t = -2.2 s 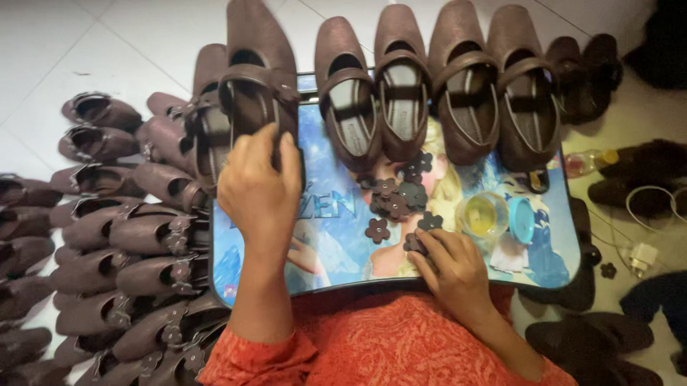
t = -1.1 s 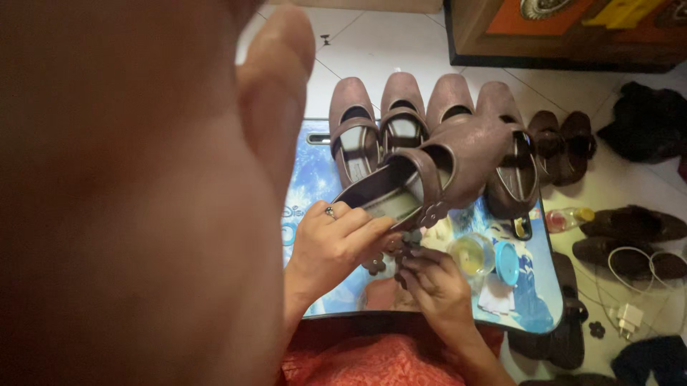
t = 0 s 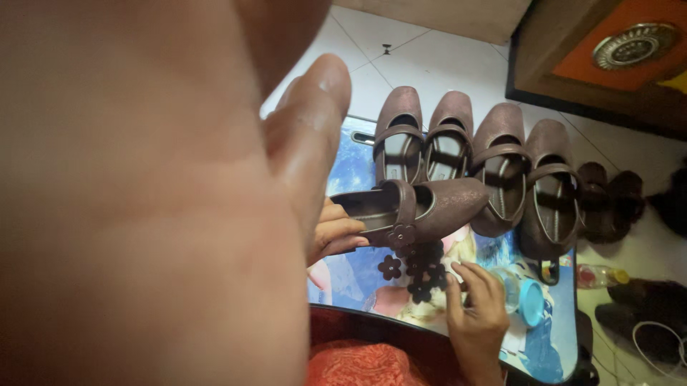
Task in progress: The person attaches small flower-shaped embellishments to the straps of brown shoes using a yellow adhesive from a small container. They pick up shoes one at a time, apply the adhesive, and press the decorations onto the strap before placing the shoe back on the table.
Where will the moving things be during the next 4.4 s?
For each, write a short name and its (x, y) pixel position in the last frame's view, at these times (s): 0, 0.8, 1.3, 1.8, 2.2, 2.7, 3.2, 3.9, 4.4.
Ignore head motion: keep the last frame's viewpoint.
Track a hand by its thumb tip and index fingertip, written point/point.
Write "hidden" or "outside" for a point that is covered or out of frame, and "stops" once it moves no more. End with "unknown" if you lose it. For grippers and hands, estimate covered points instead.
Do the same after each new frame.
brown strap shoe: (404, 214) (408, 208) (394, 214) (390, 227) (392, 233) (384, 243) stops
brown flower embellishment: hidden hidden hidden hidden hidden (443, 294) (418, 293) (415, 297) (420, 292)
left hand: (249, 152)/(230, 135) (288, 138)/(271, 122) (354, 245)/(351, 232) (350, 256)/(347, 244) (350, 264)/(347, 251) (348, 265)/(350, 250) (409, 304)/(414, 300) (408, 298)/(412, 281) (411, 293)/(416, 269)
right hand: (450, 279)/(456, 264) (431, 276)/(443, 258) (426, 275)/(437, 258) (407, 278)/(421, 258) (422, 293)/(431, 289) (435, 298)/(435, 286) (423, 320)/(428, 314) (458, 300)/(485, 289) (461, 313)/(485, 315)

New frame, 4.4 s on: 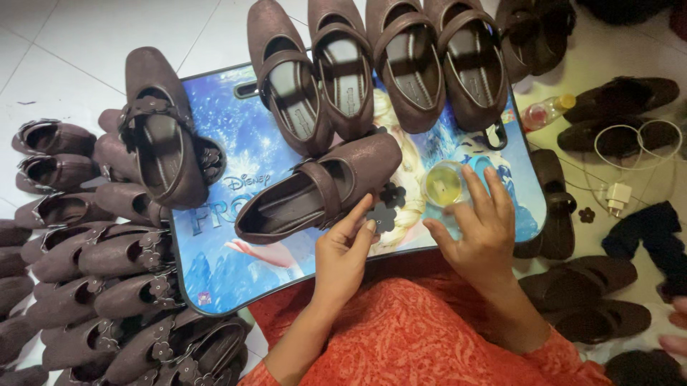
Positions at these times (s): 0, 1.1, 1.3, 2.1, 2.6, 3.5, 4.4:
brown flower embellishment: (381, 218) (372, 220) (373, 222) (380, 226) (380, 219) (398, 226) hidden
left hand: (372, 223)/(369, 197) (356, 223)/(360, 203) (354, 224)/(360, 208) (369, 231)/(372, 212) (367, 222)/(371, 199) (385, 229)/(390, 208) (385, 248)/(388, 218)
right hand: (425, 219)/(449, 210) (443, 203)/(446, 184) (423, 210)/(442, 184) (422, 209)/(443, 182) (429, 210)/(453, 192) (444, 226)/(460, 205) (533, 168)/(570, 125)

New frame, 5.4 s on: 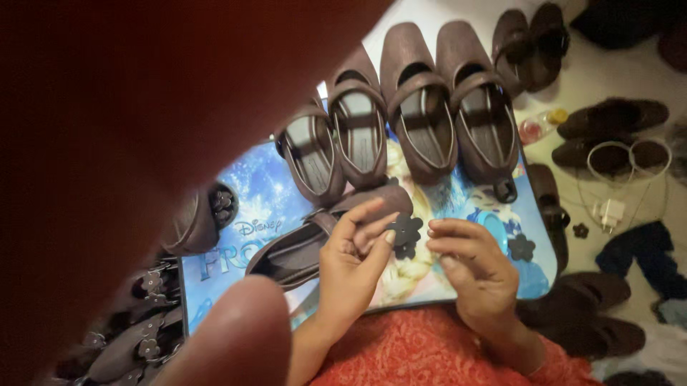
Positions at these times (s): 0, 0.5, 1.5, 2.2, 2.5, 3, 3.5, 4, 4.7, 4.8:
brown flower embellishment: (404, 229) (402, 214) (388, 219) (387, 225) (384, 226) (383, 226) (384, 225) (389, 223) (397, 240) (396, 241)
left hand: (390, 240)/(381, 206) (388, 223)/(376, 181) (371, 222)/(353, 180) (366, 228)/(350, 188) (364, 228)/(349, 188) (364, 228)/(349, 189) (366, 230)/(350, 189) (371, 226)/(351, 183) (377, 242)/(353, 194) (378, 243)/(354, 195)
right hand: (445, 258)/(435, 246) (423, 224)/(415, 207) (409, 239)/(398, 219) (446, 236)/(444, 215) (439, 258)/(457, 233) (437, 260)/(455, 236) (451, 283)/(470, 263) (457, 293)/(471, 277) (421, 260)/(404, 245) (422, 253)/(407, 238)

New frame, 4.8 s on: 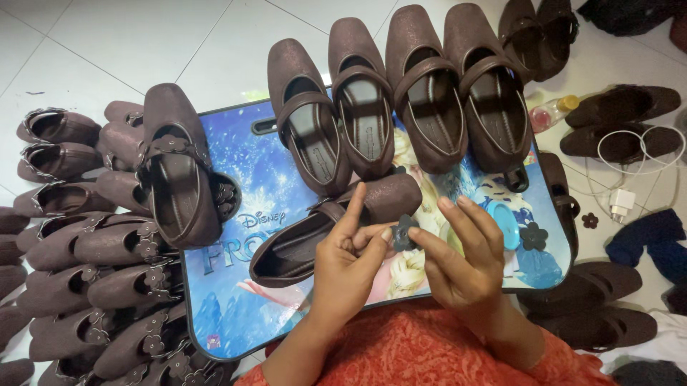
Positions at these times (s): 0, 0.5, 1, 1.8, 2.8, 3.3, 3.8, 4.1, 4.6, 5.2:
brown strap shoe: (327, 231) (327, 231) (338, 227) (315, 222) (311, 219) (312, 219) (312, 220) (327, 232) (333, 238) (331, 237)
brown flower embellishment: (405, 234) (397, 240) (397, 233) (333, 233) (327, 225) (325, 225) (325, 229) (345, 245) stops
left hand: (386, 235)/(361, 187) (374, 237)/(357, 191) (322, 238)/(306, 213) (309, 227)/(322, 232) (311, 222)/(323, 230) (314, 227)/(326, 226) (315, 232)/(326, 230) (341, 253)/(331, 253) (347, 267)/(332, 256) (348, 262)/(330, 251)
right hand: (432, 246)/(416, 230) (435, 244)/(435, 236) (415, 239)/(444, 198) (349, 229)/(342, 168) (332, 219)/(326, 158) (328, 218)/(328, 157) (331, 222)/(331, 162) (351, 244)/(345, 181) (427, 273)/(434, 207) (393, 274)/(401, 227)

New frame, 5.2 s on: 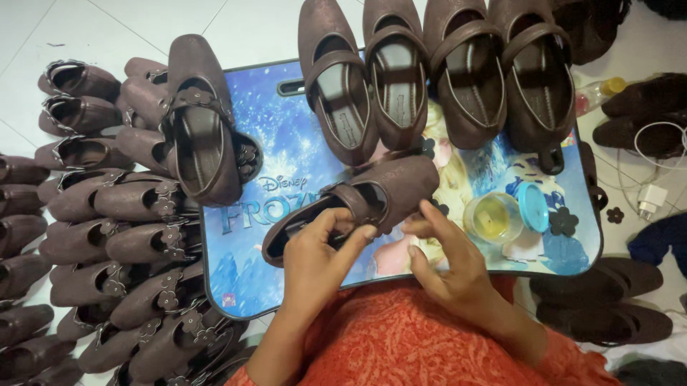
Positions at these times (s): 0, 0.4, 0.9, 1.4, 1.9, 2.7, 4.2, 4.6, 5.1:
brown strap shoe: (353, 208) (351, 206) (350, 207) (314, 190) (315, 216) (330, 219) stops
brown flower embellishment: (370, 219) (372, 220) (372, 219) hidden hidden (347, 233) stops
brown flower embellishment: hidden hidden hidden hidden hidden (424, 254) (438, 231) (444, 239) (438, 244)
left hand: (369, 235)/(351, 223) (370, 224)/(353, 225) (368, 223)/(349, 230) (325, 214)/(306, 220) (331, 231)/(311, 240) (418, 272)/(407, 257) (428, 234)/(431, 203) (430, 249)/(433, 210) (418, 250)/(423, 213)
right hand: (414, 250)/(428, 202) (382, 223)/(395, 167) (380, 220)/(390, 168) (477, 212)/(533, 168) (412, 210)/(427, 160) (436, 268)/(465, 251) (470, 278)/(493, 257) (468, 258)/(459, 241) (465, 253)/(456, 240)

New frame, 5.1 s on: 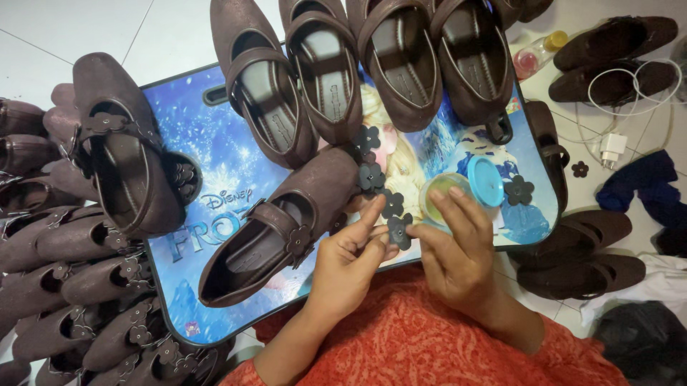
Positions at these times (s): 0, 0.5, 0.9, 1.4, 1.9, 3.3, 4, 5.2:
brown strap shoe: (280, 226) (280, 226) (280, 226) (280, 226) (280, 226) (292, 243) (295, 243) (284, 259)
brown flower embellishment: (299, 237) (299, 237) (299, 237) (299, 237) (299, 237) hidden hidden (282, 236)
brown flower embellishment: (398, 231) (394, 228) (393, 229) (393, 230) (396, 244) (301, 233) (314, 234) (297, 260)
left hand: (381, 240)/(382, 201) (375, 237)/(373, 198) (376, 238)/(375, 200) (377, 239)/(376, 200) (373, 247)/(376, 209) (284, 235)/(263, 198) (282, 224)/(276, 193) (287, 264)/(259, 225)
right hand: (425, 236)/(412, 226) (413, 248)/(397, 234) (411, 245)/(395, 230) (412, 241)/(397, 228) (419, 237)/(432, 220) (308, 223)/(284, 156) (324, 220)/(308, 165) (315, 258)/(308, 186)

